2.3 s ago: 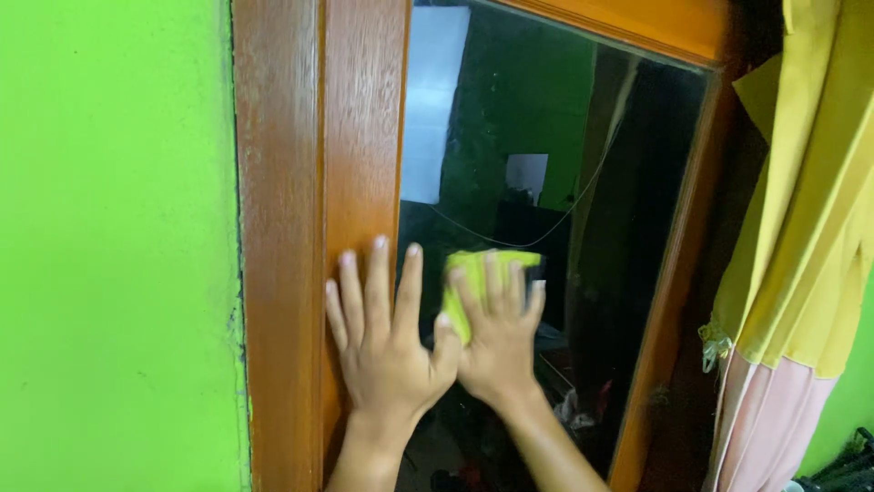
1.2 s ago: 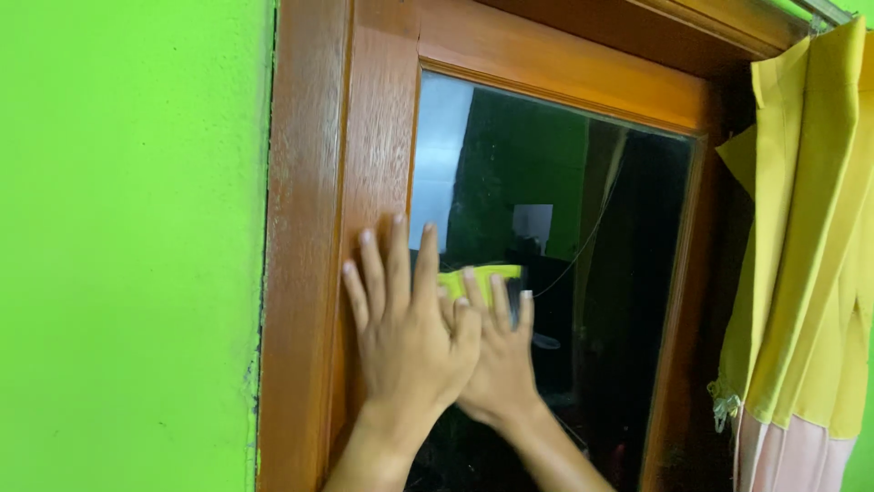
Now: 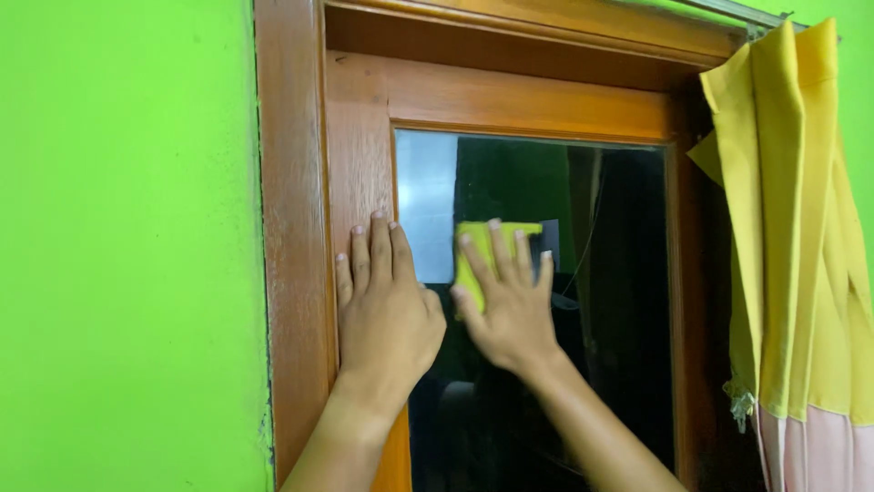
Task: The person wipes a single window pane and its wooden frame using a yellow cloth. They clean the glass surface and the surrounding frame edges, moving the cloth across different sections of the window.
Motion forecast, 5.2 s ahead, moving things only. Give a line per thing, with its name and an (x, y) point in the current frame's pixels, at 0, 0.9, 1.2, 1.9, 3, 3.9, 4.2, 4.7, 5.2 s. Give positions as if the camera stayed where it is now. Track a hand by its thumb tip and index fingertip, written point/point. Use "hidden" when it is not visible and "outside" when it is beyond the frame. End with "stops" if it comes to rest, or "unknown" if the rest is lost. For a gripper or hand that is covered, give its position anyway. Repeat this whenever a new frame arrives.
yellow cloth with black edge: (497, 260) (459, 171) (465, 196) (488, 195) (648, 186) (635, 212) (582, 243) (655, 275) (595, 306)
left hand: (418, 296)/(394, 226) (397, 263)/(391, 204) (400, 268)/(392, 205) (404, 284)/(397, 212) (496, 244)/(478, 194) (507, 249)/(482, 193) (512, 252)/(486, 192) (511, 264)/(492, 201) (497, 307)/(488, 254)
right hand: (457, 293)/(463, 239) (425, 195)/(431, 145) (437, 226)/(434, 175) (465, 217)/(465, 171) (630, 198)/(644, 163) (616, 224)/(635, 189) (554, 270)/(569, 226) (633, 288)/(654, 254) (573, 335)/(579, 290)

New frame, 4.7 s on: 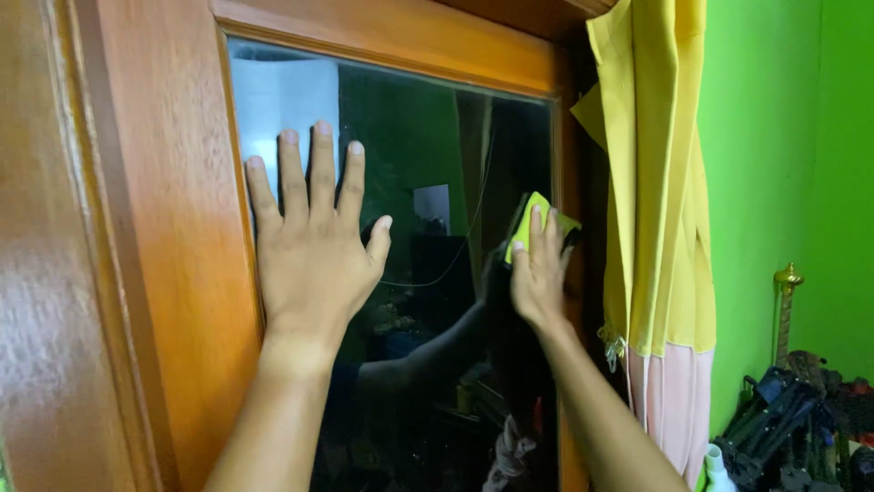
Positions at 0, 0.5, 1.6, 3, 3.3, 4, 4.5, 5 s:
yellow cloth with black edge: (539, 228) (483, 265) (483, 268) (417, 383) (465, 405) (523, 403) (438, 465) outside
left hand: (388, 222)/(360, 140) (373, 277)/(357, 211) (395, 312)/(354, 239) (374, 390)/(356, 323) (371, 397)/(354, 331) (372, 473)/(363, 409) outside/(330, 489) outside
right hand: (519, 243)/(538, 207) (462, 298)/(467, 248) (449, 303)/(484, 257) (376, 449)/(383, 386) (435, 456)/(446, 398) (505, 431)/(527, 392) outside/(415, 463) outside

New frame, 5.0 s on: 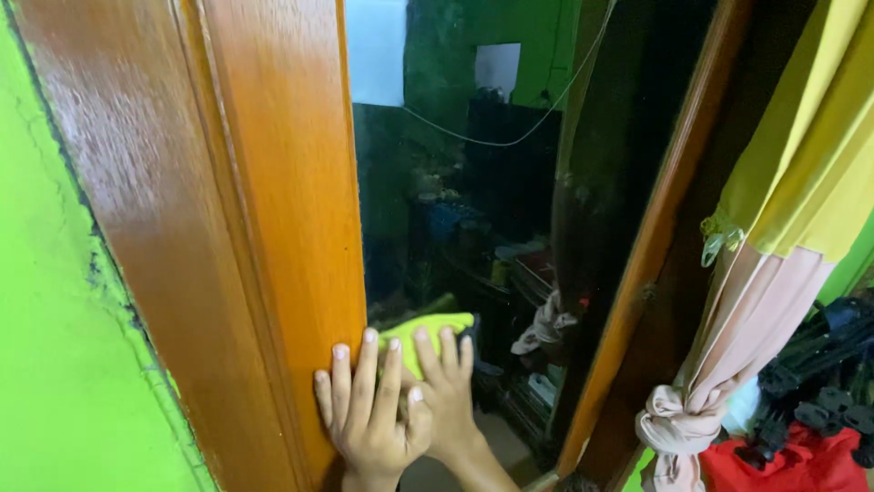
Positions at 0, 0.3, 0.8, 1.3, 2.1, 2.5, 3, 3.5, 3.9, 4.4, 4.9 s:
yellow cloth with black edge: (426, 342) (527, 306) (523, 344) (498, 395) (594, 302) (582, 356) (559, 401) (503, 426) (455, 423) (436, 440) (457, 423)
left hand: (414, 394)/(396, 345) (415, 414)/(397, 363) (424, 437)/(389, 387) (404, 480)/(386, 410) (457, 417)/(459, 382) (462, 414)/(462, 380) (466, 419)/(464, 381) (442, 488)/(440, 459) (402, 491)/(381, 466) outside/(373, 485) outside/(370, 484)
right hand: (394, 391)/(389, 355) (499, 324)/(537, 290) (497, 357)/(535, 325) (472, 415)/(498, 382) (570, 316)/(605, 285) (566, 363)/(596, 348) (550, 415)/(581, 389) (481, 451)/(494, 417) (430, 466)/(427, 433) (408, 489)/(402, 458) (423, 462)/(437, 415)

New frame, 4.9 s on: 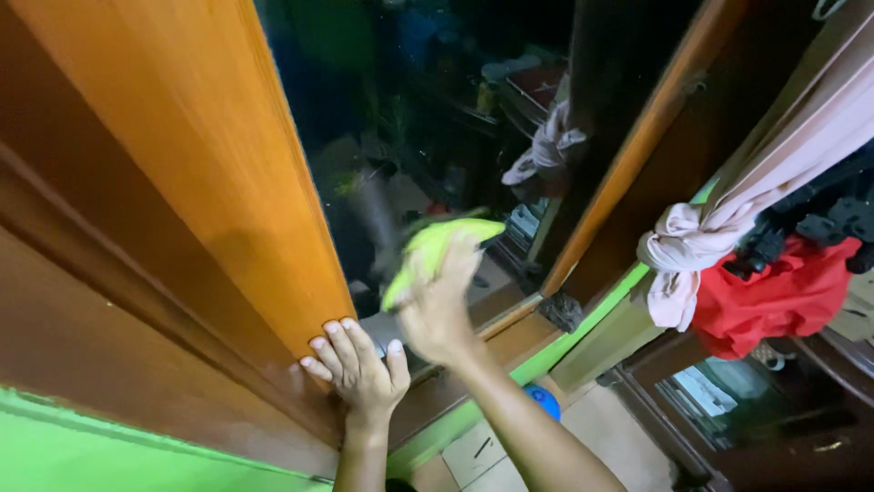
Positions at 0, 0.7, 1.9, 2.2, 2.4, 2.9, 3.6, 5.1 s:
yellow cloth with black edge: (437, 254) (473, 284) (544, 279) (555, 240) (544, 275) (542, 273) (520, 297) (498, 288)
left hand: (394, 344)/(345, 321) (395, 336)/(348, 321) (393, 340)/(339, 331) (471, 339)/(476, 306) (477, 310)/(502, 275) (479, 303)/(502, 274) (485, 306)/(502, 275) (435, 330)/(439, 300)
right hand: (402, 296)/(414, 248) (447, 314)/(467, 278) (540, 278)/(560, 275) (540, 248)/(574, 228) (531, 287)/(561, 270) (530, 279)/(561, 267) (507, 305)/(535, 289) (478, 303)/(504, 278)

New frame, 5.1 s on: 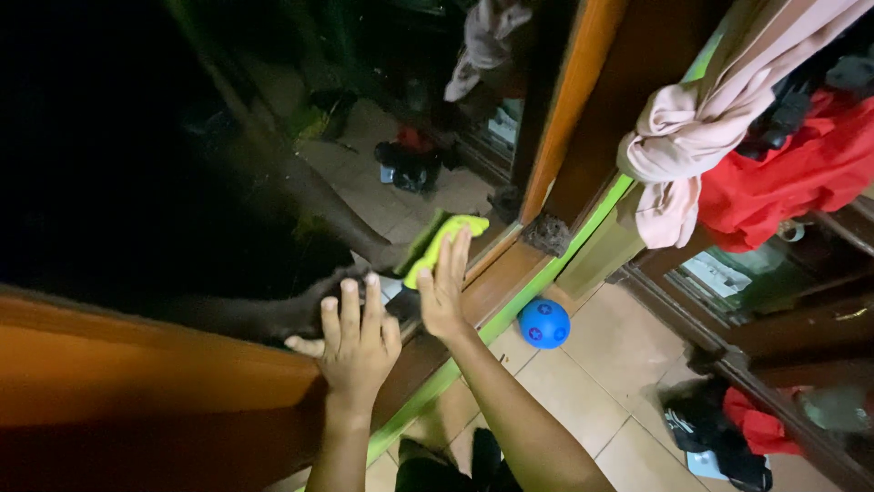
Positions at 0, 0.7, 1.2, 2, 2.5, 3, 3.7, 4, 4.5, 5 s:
yellow cloth with black edge: (444, 246) (420, 293) (394, 308) (382, 315) (334, 318) (265, 342) (134, 363) outside hidden hidden
left hand: (380, 312)/(373, 278) (348, 364)/(334, 335) (334, 374)/(334, 333) (328, 382)/(329, 341) (312, 466)/(304, 448) outside outside unknown
right hand: (424, 269)/(448, 233) (407, 304)/(436, 277) (375, 330)/(395, 295) (374, 349)/(352, 335) (334, 351)/(313, 338) (259, 401)/(224, 367) (132, 454)/(45, 413) outside unknown

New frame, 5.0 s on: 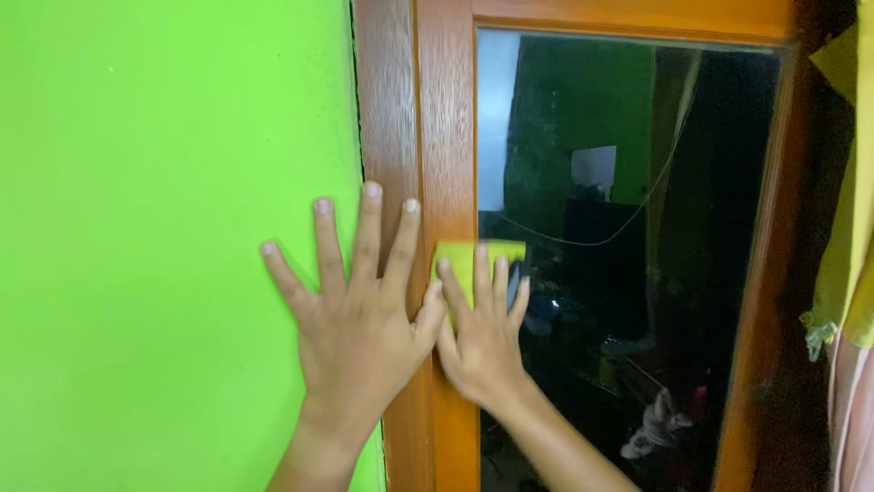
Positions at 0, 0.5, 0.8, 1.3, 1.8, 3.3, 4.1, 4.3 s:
yellow cloth with black edge: (479, 276) (472, 249) (470, 221) (467, 143) (471, 83) (521, 22) (548, 23) (675, 22)
left hand: (437, 282)/(413, 203) (434, 289)/(411, 200) (443, 218)/(413, 129) (441, 217)/(412, 127) (440, 231)/(410, 129) (458, 197)/(449, 94) (523, 124)/(499, 54) (535, 120)/(524, 50)
right hand: (440, 313)/(443, 263) (433, 297)/(431, 241) (435, 266)/(432, 212) (425, 185)/(425, 123) (428, 124)/(423, 58) (480, 57)/outside (508, 68)/(503, 3) (633, 48)/outside

